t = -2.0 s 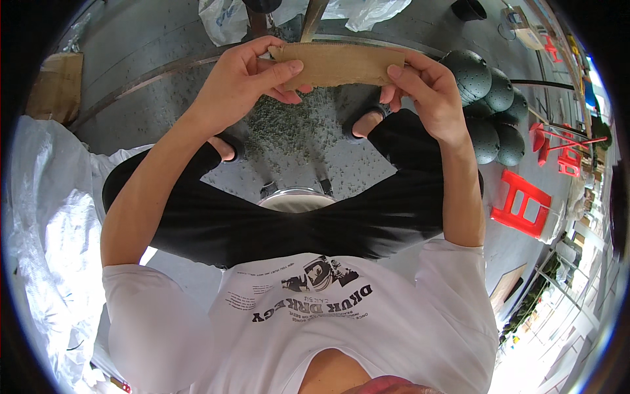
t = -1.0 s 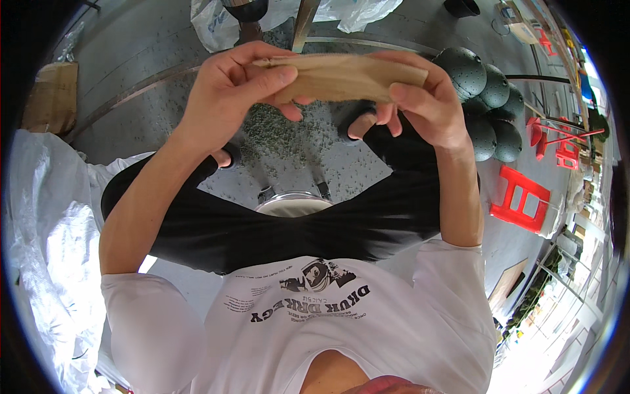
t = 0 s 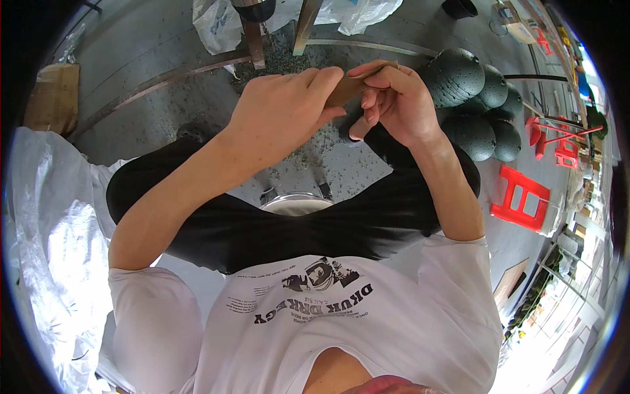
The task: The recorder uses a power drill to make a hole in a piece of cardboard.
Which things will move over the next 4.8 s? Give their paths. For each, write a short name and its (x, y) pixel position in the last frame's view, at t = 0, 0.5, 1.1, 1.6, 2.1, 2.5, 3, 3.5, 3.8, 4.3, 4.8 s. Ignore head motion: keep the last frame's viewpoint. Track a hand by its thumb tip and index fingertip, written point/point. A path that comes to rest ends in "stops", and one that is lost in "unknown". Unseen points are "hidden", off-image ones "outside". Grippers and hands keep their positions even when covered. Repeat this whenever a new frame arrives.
narrow brown cardboard strip: (344, 91) (348, 77) (347, 87) (346, 91) (343, 89) (345, 94) (349, 91) (323, 125) (317, 145) (331, 114) (318, 80)
left hand: (335, 116)/(342, 73) (332, 94)/(336, 87) (334, 95)/(330, 107) (337, 102)/(333, 107) (335, 101)/(321, 98) (336, 109)/(314, 111) (338, 106)/(315, 112) (330, 100)/(313, 100) (330, 102)/(316, 99) (327, 62)/(302, 79) (310, 44)/(281, 68)
right hand: (375, 75)/(350, 75) (369, 75)/(351, 63) (374, 65)/(361, 81) (363, 71)/(355, 84) (358, 76)/(350, 85) (362, 74)/(357, 87) (363, 71)/(356, 86) (340, 100)/(340, 109) (324, 119)/(325, 121) (326, 98)/(324, 106) (333, 88)/(330, 106)

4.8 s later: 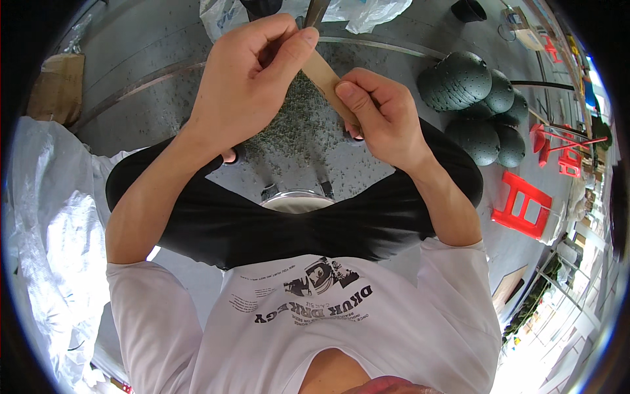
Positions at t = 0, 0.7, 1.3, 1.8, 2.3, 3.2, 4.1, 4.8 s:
narrow brown cardboard strip: (323, 77) (312, 92) (308, 80) (311, 66) (327, 125) (335, 81) (352, 89) (343, 90)
left hand: (316, 40)/(286, 63) (317, 71)/(288, 91) (302, 58)/(282, 75) (314, 70)/(314, 74) (322, 128)/(321, 121) (314, 83)/(326, 74) (324, 108)/(329, 90) (326, 99)/(334, 77)
right hand: (338, 86)/(335, 104) (334, 97)/(335, 116) (348, 92)/(345, 109) (336, 100)/(335, 113) (338, 100)/(342, 101) (362, 93)/(349, 79) (357, 87)/(342, 81) (355, 92)/(339, 83)

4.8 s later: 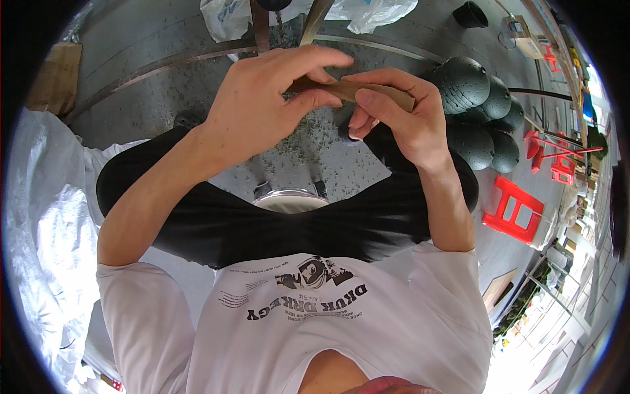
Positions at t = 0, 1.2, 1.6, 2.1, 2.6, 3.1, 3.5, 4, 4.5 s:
narrow brown cardboard strip: (348, 91) (340, 102) (340, 100) (344, 101) (343, 98) (345, 114) stops
left hand: (331, 98)/(340, 76) (323, 103)/(327, 99) (314, 102)/(322, 100) (315, 106)/(324, 101) (316, 103)/(321, 100) (340, 122)/(328, 120) (330, 118)/(309, 120) (314, 121)/(310, 124) (316, 122)/(314, 121)
right hand: (361, 93)/(344, 83) (345, 117)/(344, 102) (366, 99)/(361, 96) (363, 109)/(365, 111) (369, 90)/(372, 111) (352, 110)/(370, 122) (349, 112)/(371, 127) (361, 119)/(379, 131) (358, 107)/(358, 121)

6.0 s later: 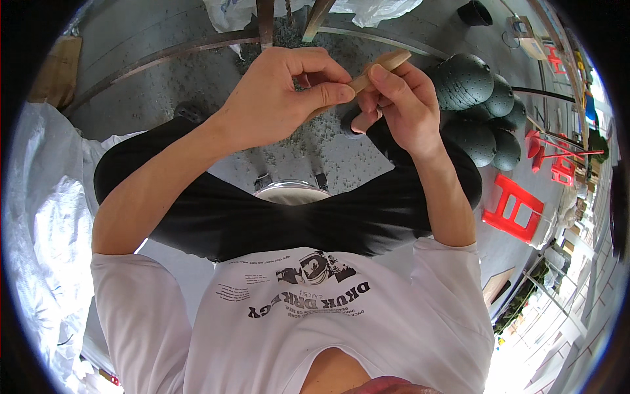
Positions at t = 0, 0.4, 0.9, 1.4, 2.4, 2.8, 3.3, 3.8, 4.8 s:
narrow brown cardboard strip: (358, 84) (350, 79) (340, 69) (332, 77) (339, 74) (338, 77) (349, 66) (353, 59) hidden
left hand: (349, 94)/(344, 87) (345, 84)/(342, 89) (328, 73)/(346, 67) (328, 41)/(337, 51) (335, 53)/(331, 48) (328, 62)/(325, 53) (336, 62)/(338, 51) (344, 53)/(353, 38) unknown
right hand: (378, 68)/(361, 79) (379, 53)/(372, 56) (367, 64)/(356, 57) (334, 85)/(344, 84) (333, 89)/(343, 90) (329, 87)/(349, 72) (352, 80)/(369, 73) (353, 77)/(369, 77) unknown

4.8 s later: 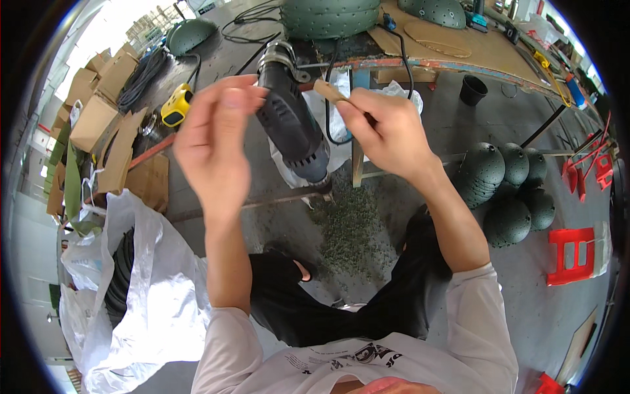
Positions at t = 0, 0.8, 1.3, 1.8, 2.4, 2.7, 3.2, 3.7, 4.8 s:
narrow brown cardboard strip: (332, 95) (305, 98) (305, 96) (298, 96) (298, 89) (296, 88) (295, 84) (296, 85) hidden
left hand: (239, 91)/(251, 81) (294, 132)/(273, 58) (321, 151)/(243, 74) (318, 150)/(249, 89) (314, 148)/(249, 87) (310, 140)/(251, 87) (315, 137)/(252, 86) (315, 136)/(253, 86) (336, 157)/(265, 109)
right hand: (342, 112)/(362, 122) (316, 112)/(329, 99) (336, 117)/(338, 105) (329, 115)/(335, 105) (313, 104)/(323, 93) (307, 104)/(318, 97) (307, 93)/(316, 95) (309, 102)/(311, 90) (331, 88)/(323, 85)

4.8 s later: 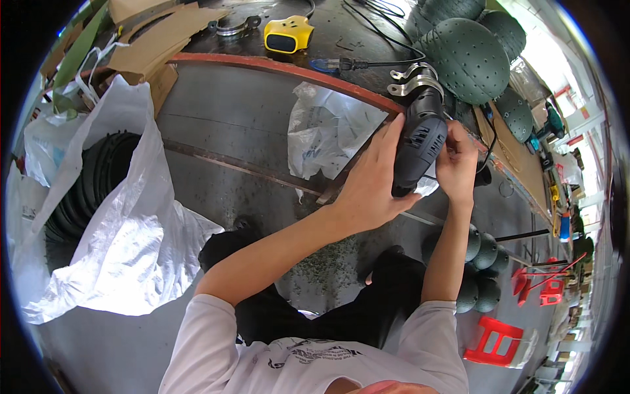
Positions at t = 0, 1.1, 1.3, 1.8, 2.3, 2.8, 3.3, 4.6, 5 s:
large torn cardboard sheet: (162, 41) (162, 41) (162, 41) (162, 41) (164, 22) (280, 140) (375, 237) (364, 295) (367, 289)
left hand: (416, 196)/(395, 117) (417, 193)/(395, 118) (417, 193)/(396, 118) (368, 124)/(360, 73) (128, 54)/(126, 41) (136, 229)/(137, 191) (302, 242)/(300, 223) (375, 271)/(372, 261) (375, 261)/(378, 255)
right hand: (436, 135)/(434, 130) (448, 143)/(440, 130) (449, 144)/(441, 130) (459, 177)/(451, 177) (455, 195)/(451, 194) (480, 254)/(461, 213) (442, 277)/(424, 249) (391, 277)/(389, 275) (388, 265)/(387, 263)

